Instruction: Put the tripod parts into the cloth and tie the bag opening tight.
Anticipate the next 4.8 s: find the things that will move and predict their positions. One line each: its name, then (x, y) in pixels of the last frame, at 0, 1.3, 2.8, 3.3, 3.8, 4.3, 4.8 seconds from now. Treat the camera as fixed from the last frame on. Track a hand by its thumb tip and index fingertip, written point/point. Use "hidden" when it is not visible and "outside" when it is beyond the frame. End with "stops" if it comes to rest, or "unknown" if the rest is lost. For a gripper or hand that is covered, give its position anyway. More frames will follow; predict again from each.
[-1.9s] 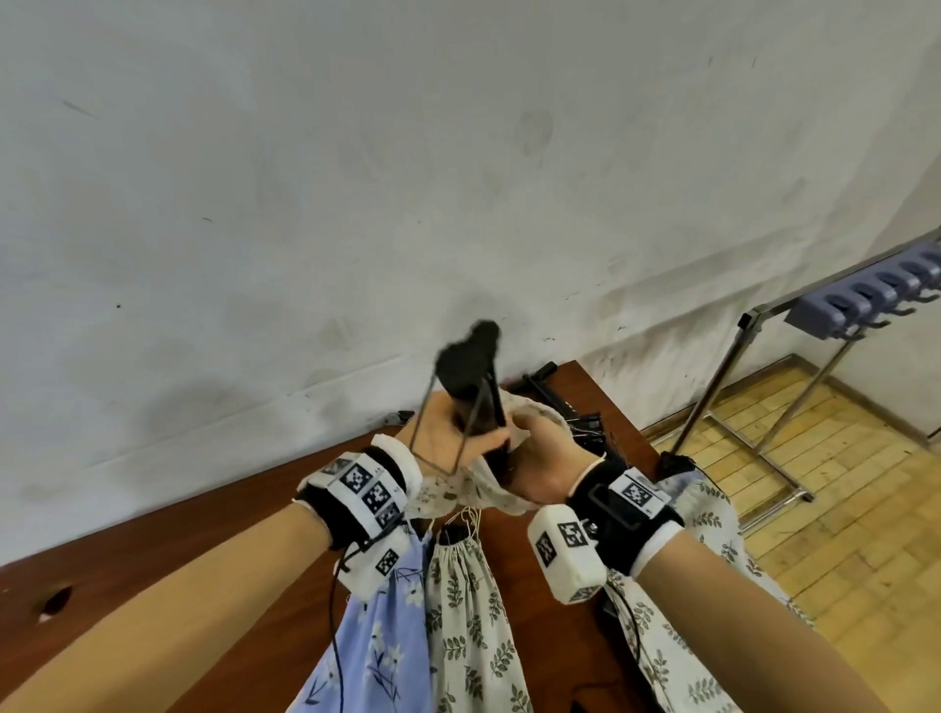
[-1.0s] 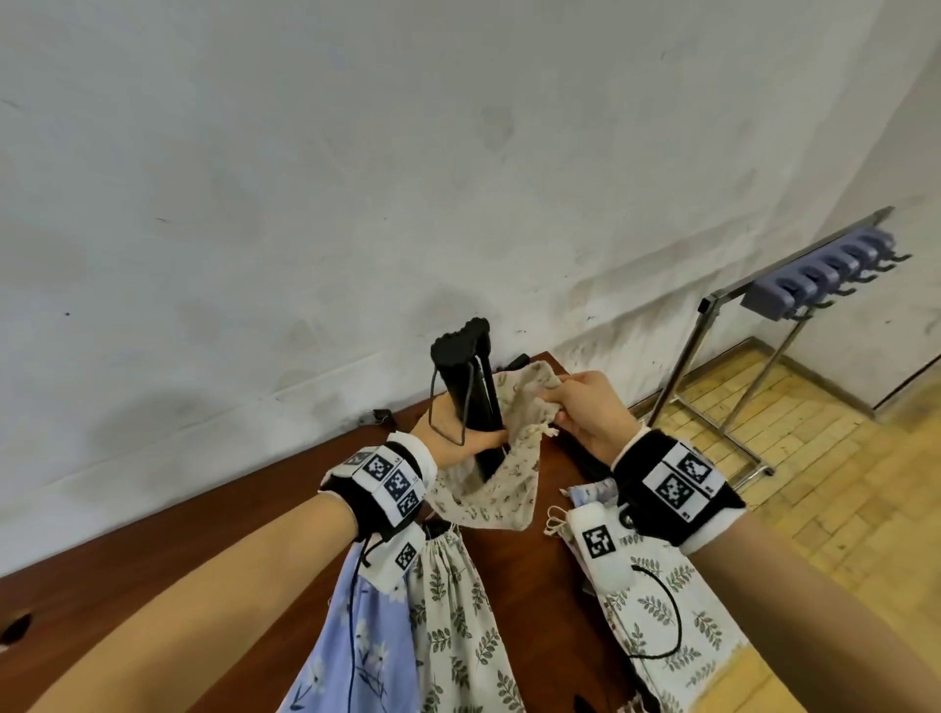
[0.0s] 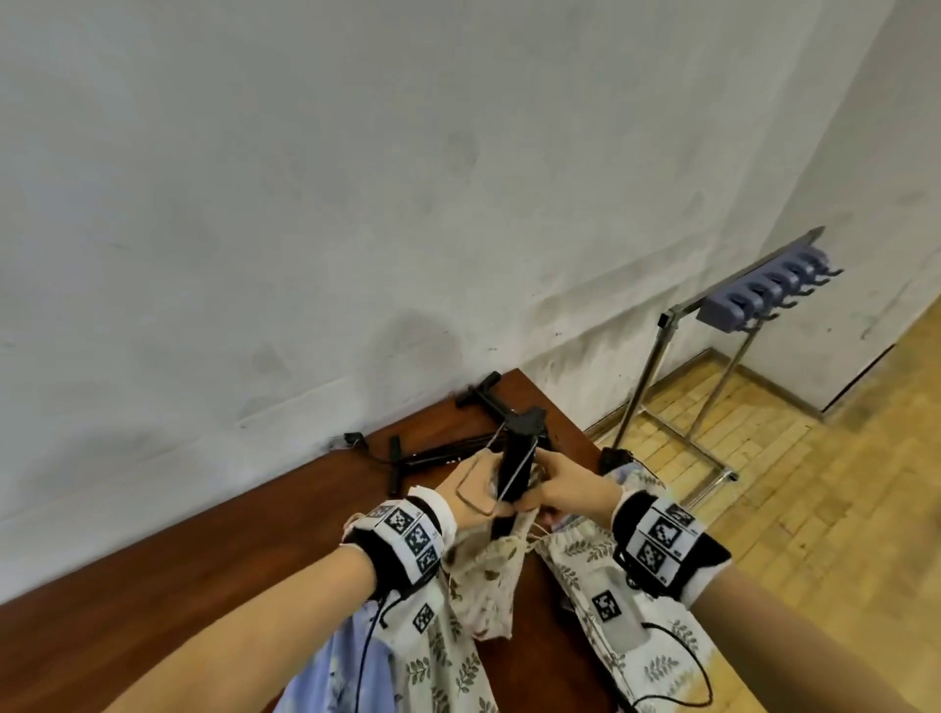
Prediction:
black pump-like tripod part: (516, 468) (496, 475) (472, 466) (491, 494) (491, 497) (473, 486) (481, 483)
cream animal-print drawstring bag: (485, 581) (460, 549) (489, 533) (497, 563) (502, 572) (480, 544) (467, 541)
left hand: (519, 503)/(508, 485) (432, 468)/(444, 466) (479, 427)/(436, 434) (500, 469)/(480, 463) (503, 479)/(481, 463) (480, 459)/(465, 451) (484, 460)/(468, 449)
right hand: (516, 508)/(502, 466) (480, 460)/(499, 476) (529, 453)/(498, 438) (537, 483)/(512, 465) (513, 496)/(532, 528) (533, 500)/(550, 482) (530, 422)/(519, 395)

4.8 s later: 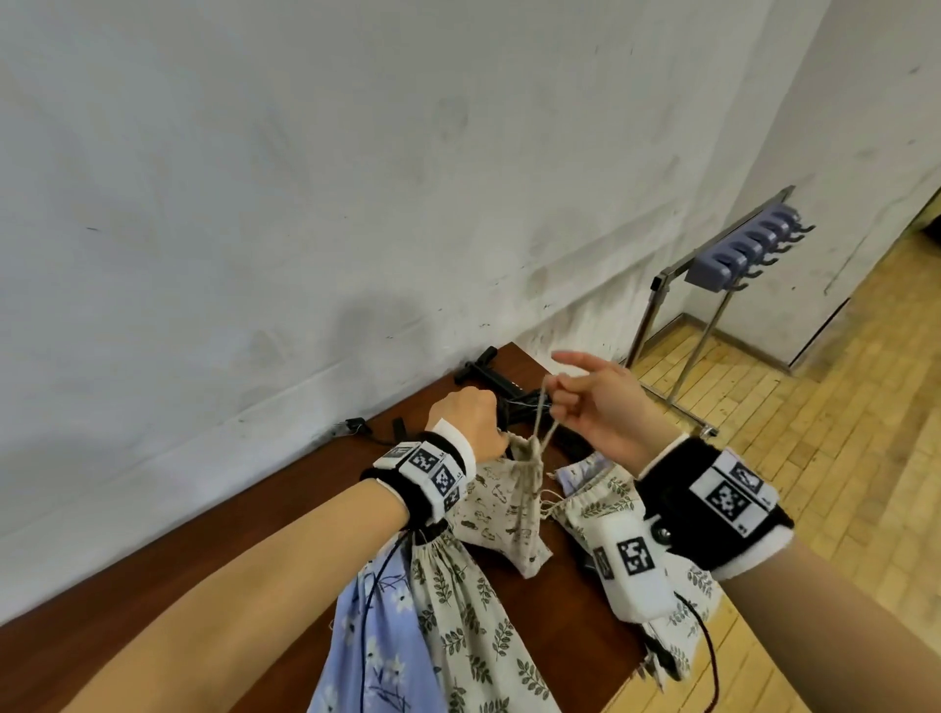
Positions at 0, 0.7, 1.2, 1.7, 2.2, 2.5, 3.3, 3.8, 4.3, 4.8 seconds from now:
black pump-like tripod part: (509, 450) (523, 443) (514, 448) (512, 450) (504, 447) (514, 439) (505, 418) (532, 418) (542, 407) (521, 407)
cream animal-print drawstring bag: (503, 507) (501, 504) (498, 507) (500, 507) (502, 507) (495, 502) (503, 489) (501, 451) (511, 445) (494, 460)
left hand: (509, 428)/(491, 418) (487, 428)/(480, 437) (441, 429)/(434, 433) (462, 426)/(461, 433) (493, 402)/(490, 411) (498, 419)/(486, 413) (520, 402)/(505, 397) (523, 385)/(510, 363) (547, 403)/(559, 375) (530, 391)/(521, 355)
right hand: (559, 384)/(545, 359) (509, 416)/(510, 408) (503, 419)/(494, 402) (500, 422)/(491, 406) (486, 424)/(486, 417) (510, 412)/(500, 396) (531, 359)/(521, 334) (524, 367)/(514, 352) (551, 365)/(544, 355) (510, 333)/(486, 339)

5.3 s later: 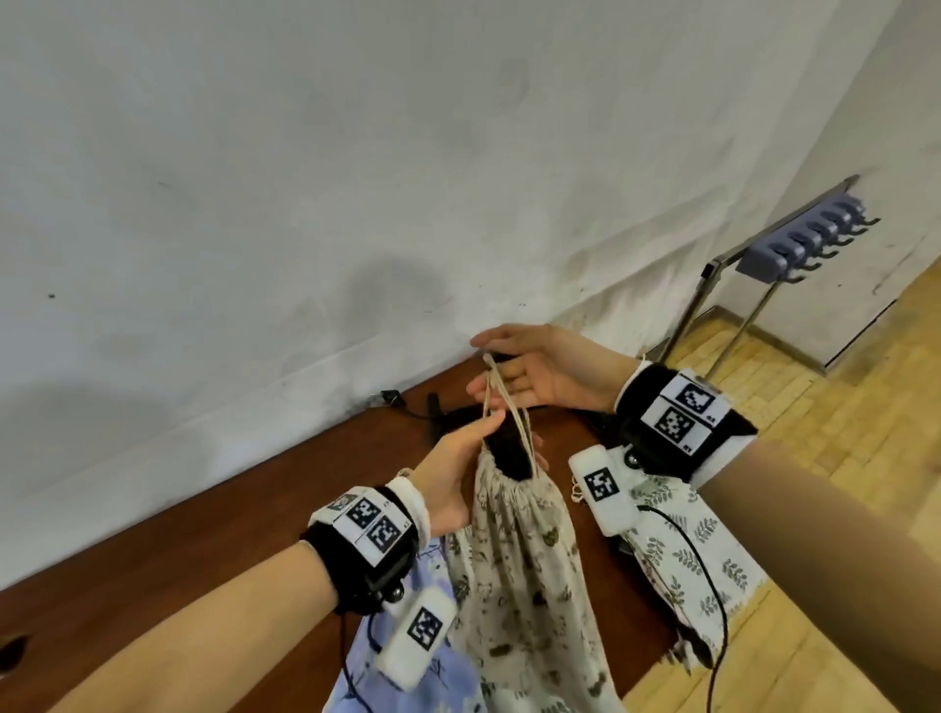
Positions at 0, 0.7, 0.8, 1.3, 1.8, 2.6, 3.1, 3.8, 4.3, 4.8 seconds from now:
black pump-like tripod part: (509, 450) (418, 459) (414, 468) (425, 473) (425, 473) (425, 473) hidden hidden hidden hidden
cream animal-print drawstring bag: (532, 588) (475, 581) (479, 585) (474, 562) stops
black pump-like tripod part: (506, 403) (506, 403) (506, 403) (506, 403) (506, 403) (506, 403) (506, 403) (506, 403) (506, 405) (543, 344)
cream leaf-print drawstring bag: (691, 559) (691, 559) (691, 559) (691, 559) (686, 537) (724, 501) (592, 409) (532, 478) (525, 471) (465, 390)
left hand: (508, 418)/(535, 442) (413, 451)/(424, 466) (407, 459)/(420, 475) (410, 441)/(392, 440) (555, 448)/(547, 438) (623, 442)/(598, 457) (536, 403)/(528, 388) (478, 463)/(477, 455) (472, 439)/(494, 431) (452, 326)/(451, 310)
right hand: (488, 347)/(469, 349) (481, 442)/(474, 450) (514, 455)/(508, 459) (634, 448)/(629, 443) (664, 465)/(646, 449) (695, 389)/(712, 405) (649, 404)/(619, 344) (540, 406)/(535, 404) (512, 409)/(496, 396) (545, 357)/(535, 338)

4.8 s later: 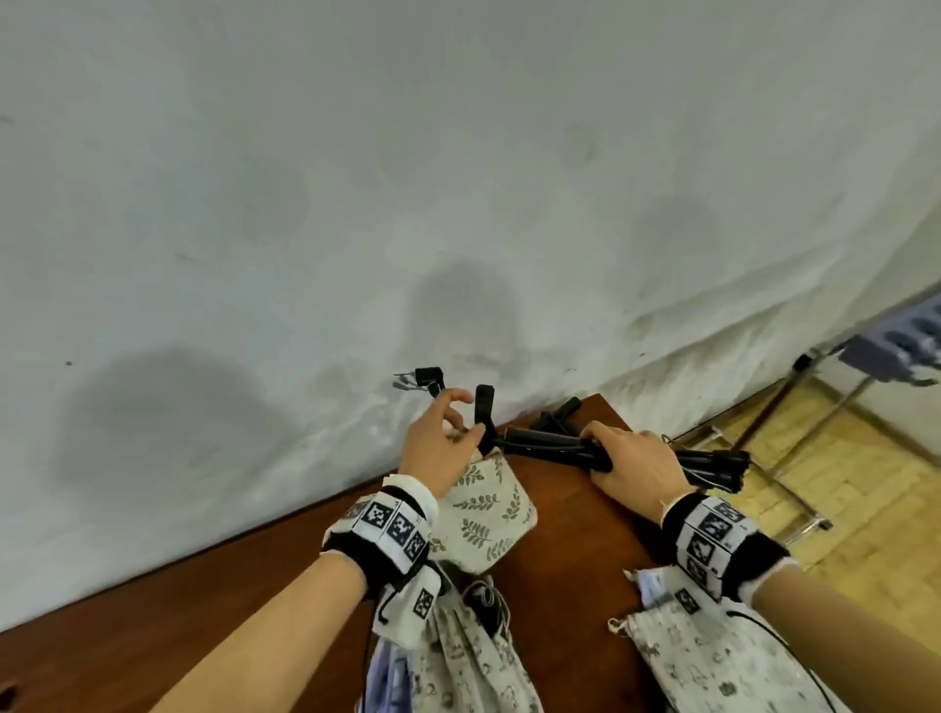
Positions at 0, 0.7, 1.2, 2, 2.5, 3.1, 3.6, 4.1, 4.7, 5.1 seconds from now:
black pump-like tripod part: (588, 453) (667, 500) (659, 519) (662, 491) (716, 517) (682, 674) (693, 669) (717, 646) (693, 689) (665, 668)
cream leaf-print drawstring bag: (485, 515) outside outside outside outside outside outside outside (904, 658) outside
left hand: (481, 421)/(481, 403) (537, 482)/(574, 400) (682, 523)/(663, 452) (667, 525)/(662, 463) (610, 563)/(616, 461) (552, 533)/(602, 529) (600, 528)/(623, 526) (686, 535)/(702, 541) (673, 600)/(676, 567) (695, 642)/(728, 657)
right hand: (591, 463)/(580, 437) (687, 562)/(690, 527) (648, 585)/(636, 505) (641, 512)/(632, 460) (663, 519)/(683, 464) (640, 687)/(649, 681) (638, 695)/(620, 659) (646, 631)/(621, 578) (661, 552)/(617, 535) unknown

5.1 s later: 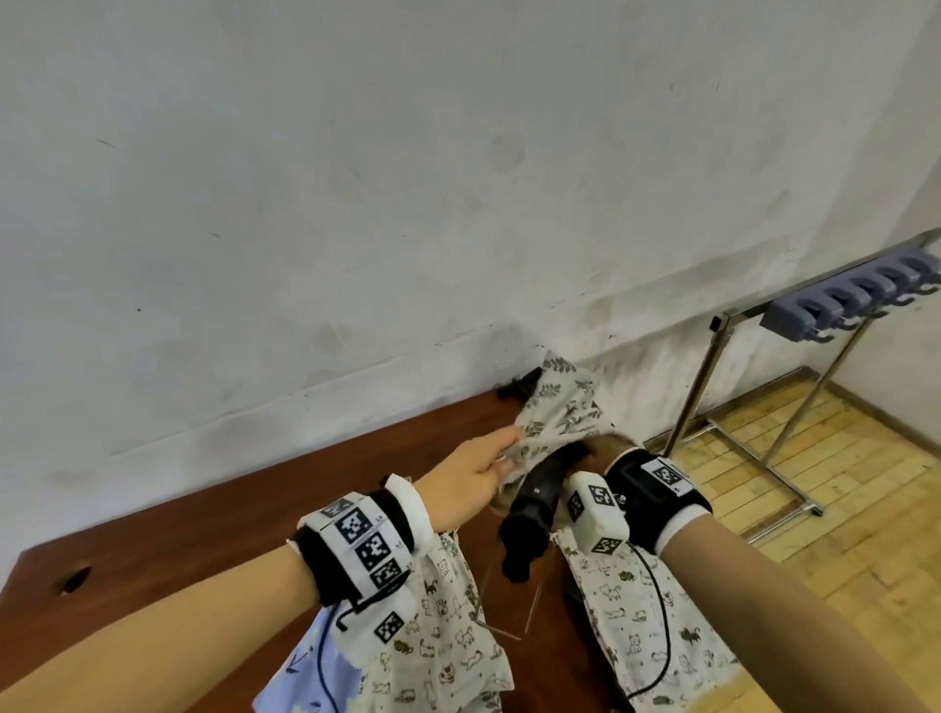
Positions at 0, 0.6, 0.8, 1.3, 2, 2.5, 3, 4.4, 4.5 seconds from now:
black pump-like tripod part: (529, 511) (498, 486) (472, 460) (469, 446) (460, 439) (449, 416) (456, 463) (473, 451) (476, 462)
cream leaf-print drawstring bag: (559, 409) (509, 539) (471, 538) (452, 536) (463, 538) (456, 515) (459, 543) (452, 531) (454, 525)
left hand: (514, 455)/(528, 458) (508, 527)/(519, 470) (504, 471)/(481, 466) (496, 443)/(484, 440) (491, 420)/(467, 424) (468, 394)/(449, 411) (489, 437)/(476, 448) (473, 476)/(482, 452) (459, 476)/(482, 443)

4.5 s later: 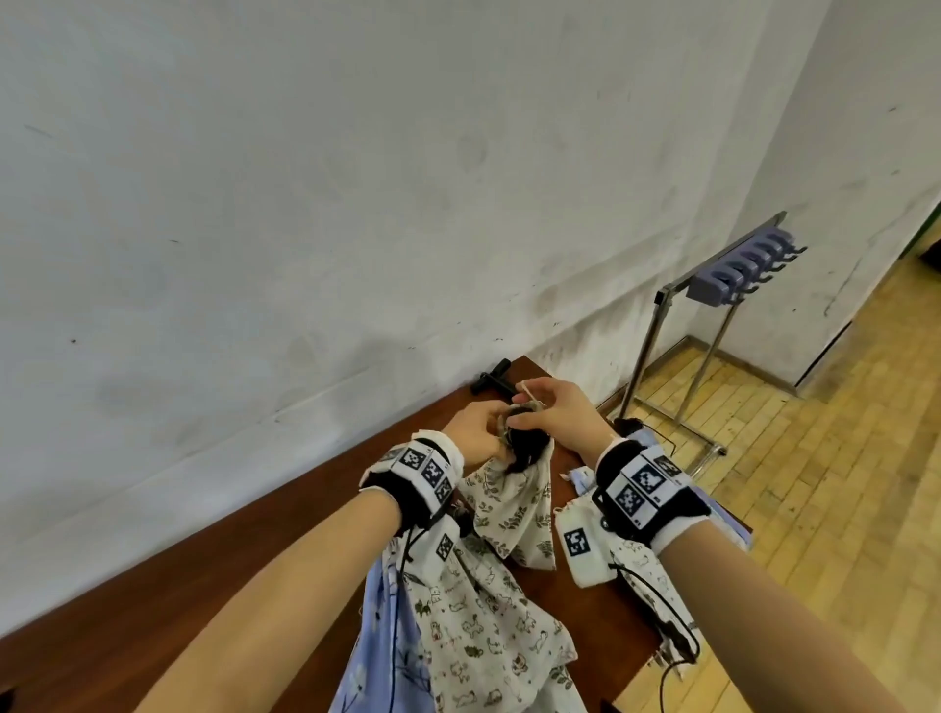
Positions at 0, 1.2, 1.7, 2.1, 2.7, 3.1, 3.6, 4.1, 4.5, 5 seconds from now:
black pump-like tripod part: (525, 441) (515, 443) (516, 434) (521, 430) (518, 418) (517, 426) (534, 431) (529, 419) (507, 404) (443, 322)
cream leaf-print drawstring bag: (515, 507) (501, 505) (501, 499) (516, 496) (509, 499) (529, 475) (530, 465) (523, 487) (501, 465) (438, 430)
left hand: (508, 459)/(520, 425) (447, 416)/(462, 417) (467, 398)/(459, 395) (519, 362)/(525, 345) (541, 429)/(532, 392) (507, 422)/(506, 424) (527, 425)/(519, 426) (517, 324)/(529, 336) (496, 396)/(486, 345) (449, 443)/(450, 417)
right hand: (510, 421)/(518, 388) (513, 418)/(516, 404) (511, 413)/(517, 403) (506, 416)/(509, 411) (534, 387)/(524, 386) (567, 371)/(564, 376) (538, 348)/(540, 348) (526, 353)/(517, 369) (495, 356)/(491, 346) (481, 213)/(459, 233)

